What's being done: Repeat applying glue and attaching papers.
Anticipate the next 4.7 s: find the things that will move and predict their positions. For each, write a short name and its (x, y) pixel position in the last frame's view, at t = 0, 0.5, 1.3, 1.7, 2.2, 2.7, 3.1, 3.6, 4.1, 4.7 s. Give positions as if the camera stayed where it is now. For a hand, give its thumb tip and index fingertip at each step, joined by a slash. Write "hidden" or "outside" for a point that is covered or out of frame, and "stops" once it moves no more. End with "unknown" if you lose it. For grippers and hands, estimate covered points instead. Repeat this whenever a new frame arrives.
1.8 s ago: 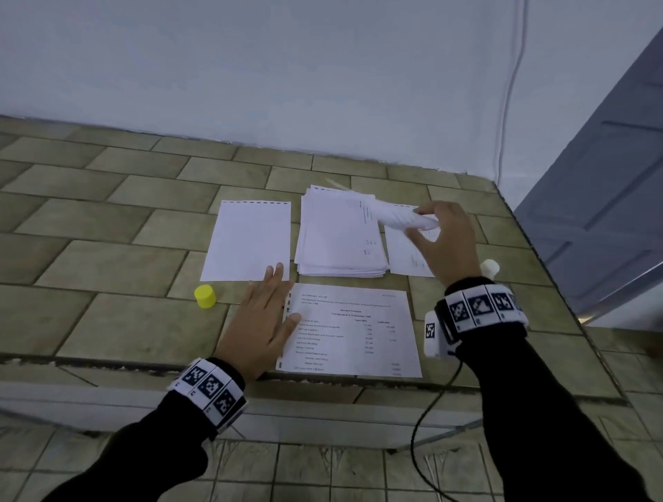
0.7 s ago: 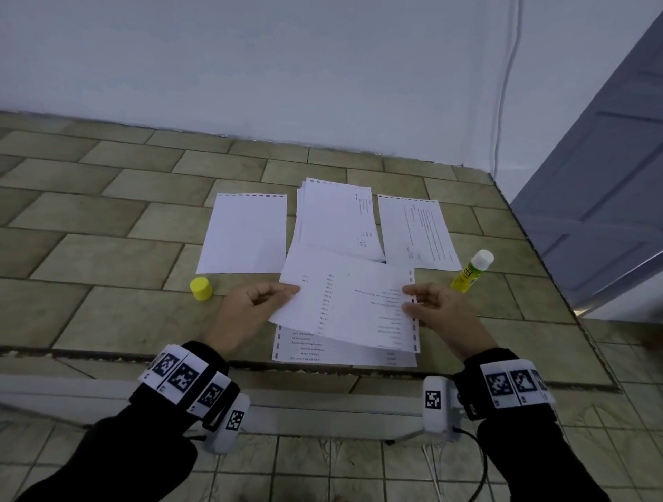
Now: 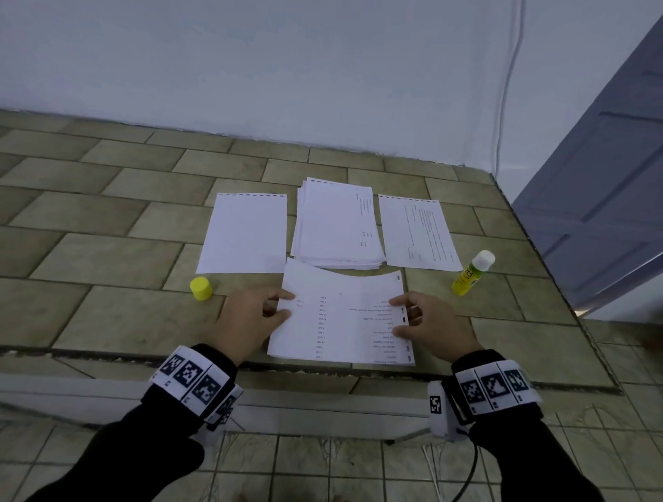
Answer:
left hand: (288, 309)/(293, 295) (290, 315)/(294, 300) (294, 317)/(297, 302) (294, 317)/(296, 303) (295, 307)/(294, 282) (302, 309)/(294, 285) stops
right hand: (392, 327)/(390, 301) (394, 332)/(392, 305) (398, 332)/(396, 304) (399, 332)/(397, 304) (399, 330)/(398, 304) (312, 317)/(325, 286) (353, 295)/(372, 277) (297, 316)/(308, 284) (384, 311)/(396, 282) (388, 305)/(398, 278)

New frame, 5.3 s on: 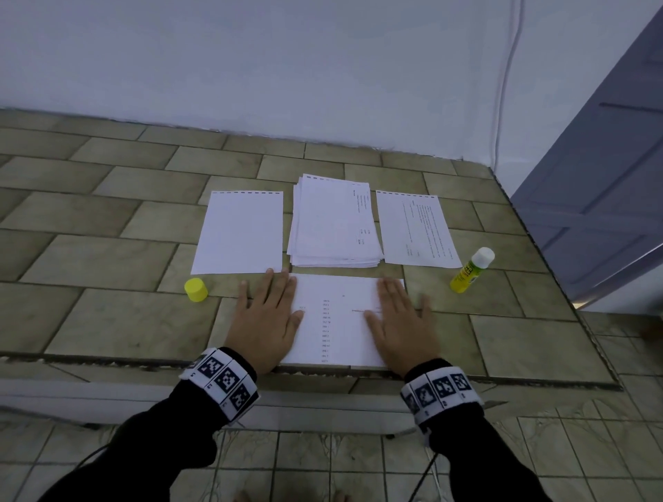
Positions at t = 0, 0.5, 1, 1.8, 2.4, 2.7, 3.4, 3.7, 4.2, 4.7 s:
paper sheet with printed list: (344, 321) (344, 321) (347, 326) (374, 290) (336, 214) (332, 219) stops
blank perforated paper sheet: (240, 231) (240, 231) (240, 231) (240, 231) (240, 231) (240, 231) (240, 231) (239, 224) (263, 186) (352, 314)
yellow glue stick: (472, 270) (472, 270) (472, 270) (472, 270) (472, 270) (472, 270) (472, 270) (472, 269) (460, 269) (451, 268)
left hand: (299, 309)/(289, 285) (303, 311)/(290, 281) (309, 319)/(296, 282) (307, 314)/(295, 275) (306, 312)/(295, 278) (304, 311)/(293, 278) (287, 248)/(281, 231) (277, 262)/(248, 244) (262, 199)/(248, 185) (313, 342)/(333, 315)
right hand: (370, 311)/(380, 278) (375, 311)/(385, 278) (385, 301)/(385, 276) (436, 247)/(430, 252) (373, 238)/(372, 228) (369, 246)/(370, 236) (435, 250)/(464, 221) (448, 277)/(483, 265) (450, 273)/(465, 265) (440, 276)/(454, 261)

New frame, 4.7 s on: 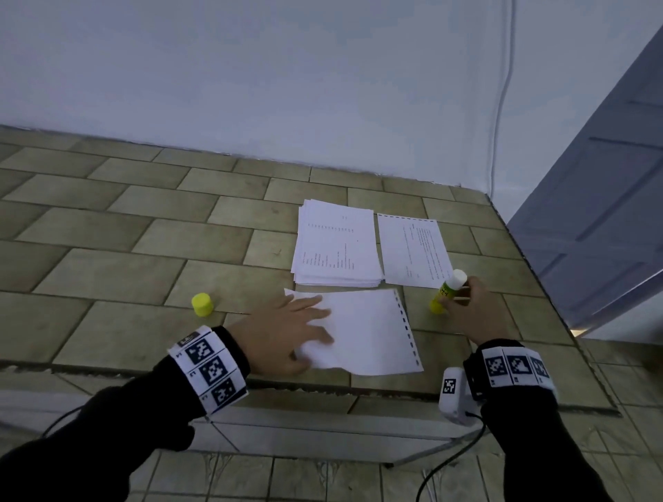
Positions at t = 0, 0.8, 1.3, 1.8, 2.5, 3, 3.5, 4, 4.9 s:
blank perforated paper sheet: (354, 331) (337, 337) stops
yellow glue stick: (450, 290) (365, 284) (310, 274) (325, 279) (380, 284) (299, 301) (368, 308) (410, 310) (348, 327)
left hand: (315, 359)/(335, 333) (308, 332)/(290, 293) (310, 334)/(290, 295) (308, 337)/(288, 292) (310, 346)/(288, 291) (312, 344)/(292, 292) (313, 344)/(291, 293) (311, 340)/(294, 297) (318, 360)/(291, 293)
right hand: (440, 297)/(453, 284) (353, 292)/(363, 271) (305, 290)/(312, 281) (320, 289)/(331, 279) (370, 294)/(379, 281) (292, 312)/(301, 307) (361, 314)/(369, 316) (402, 315)/(408, 317) (341, 337)/(347, 336)

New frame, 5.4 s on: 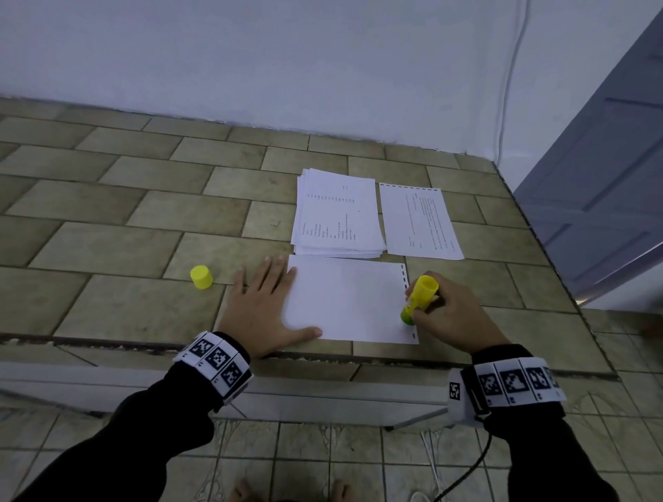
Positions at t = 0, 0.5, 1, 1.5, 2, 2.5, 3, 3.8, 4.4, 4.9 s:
yellow glue stick: (418, 299) (305, 301) (303, 265) (325, 254) (347, 298) (355, 246) (406, 299) (403, 248) (449, 268) (474, 260)
right hand: (410, 311)/(409, 298) (300, 313)/(308, 308) (303, 282)/(308, 273) (323, 266)/(331, 260) (342, 313)/(350, 310) (354, 259)/(358, 256) (396, 311)/(399, 298) (397, 258)/(401, 249) (445, 269)/(457, 257) (454, 273)/(475, 284)

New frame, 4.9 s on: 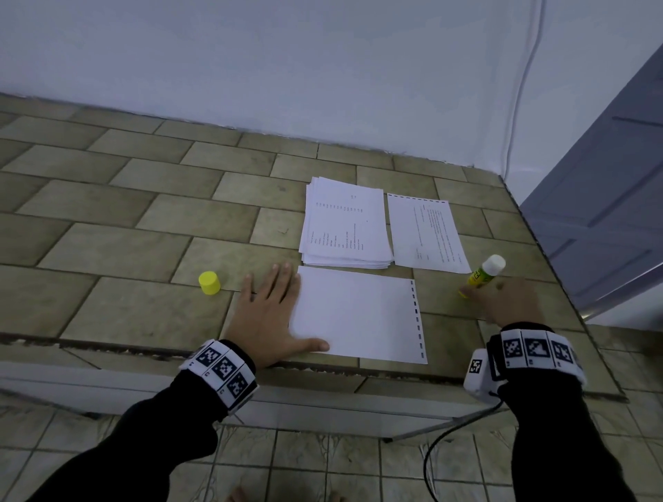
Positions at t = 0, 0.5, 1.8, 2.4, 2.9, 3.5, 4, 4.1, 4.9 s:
paper sheet with printed letter: (426, 233) (426, 226) (347, 284) (359, 291) (361, 307) (358, 316) stops
left hand: (328, 340)/(296, 272) (321, 321)/(295, 269) (289, 259)/(291, 253) (299, 285)/(309, 275) (304, 303)/(313, 290) (300, 316)/(310, 303) (299, 320)/(307, 304) (299, 320)/(306, 304) (312, 304)/(304, 283)
right hand: (461, 286)/(482, 298) (405, 252)/(424, 241) (385, 301)/(383, 275) (410, 300)/(411, 289) (409, 323)/(410, 309) (409, 334)/(409, 319) (410, 336)/(409, 321) (410, 336)/(408, 320) (394, 318)/(392, 297)

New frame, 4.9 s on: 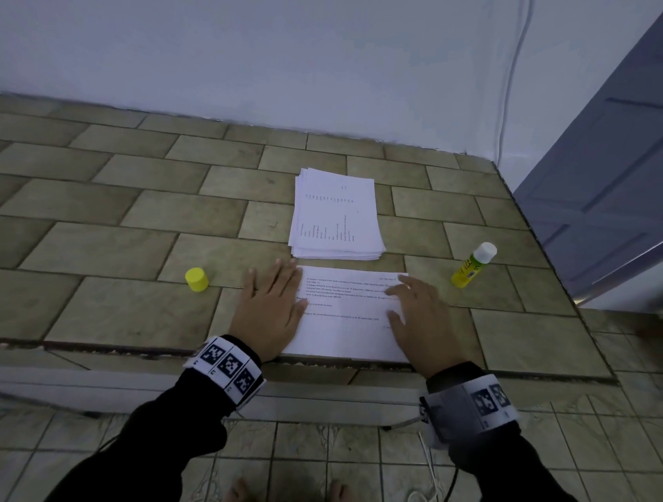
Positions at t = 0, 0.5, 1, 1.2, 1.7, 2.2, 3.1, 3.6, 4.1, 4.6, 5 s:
paper sheet with printed letter: (349, 313) (349, 313) (349, 313) (349, 313) (349, 313) (349, 313) (349, 313) (351, 316) (362, 308) (360, 193) (337, 213)
left hand: (304, 299)/(297, 277) (304, 301)/(296, 280) (304, 298)/(296, 275) (301, 301)/(296, 279) (304, 300)/(297, 278) (302, 300)/(295, 278) (307, 296)/(297, 280) (314, 301)/(298, 267) (312, 298)/(297, 258) (314, 303)/(299, 266) (313, 302)/(297, 264)
right hand: (387, 311)/(385, 290) (322, 293)/(334, 268) (330, 297)/(346, 273) (305, 304)/(314, 277) (403, 296)/(418, 275) (356, 302)/(366, 270) (392, 293)/(401, 265) (394, 284)/(395, 273) (413, 259)/(413, 260) (403, 211)/(407, 206) (375, 233)/(379, 226)

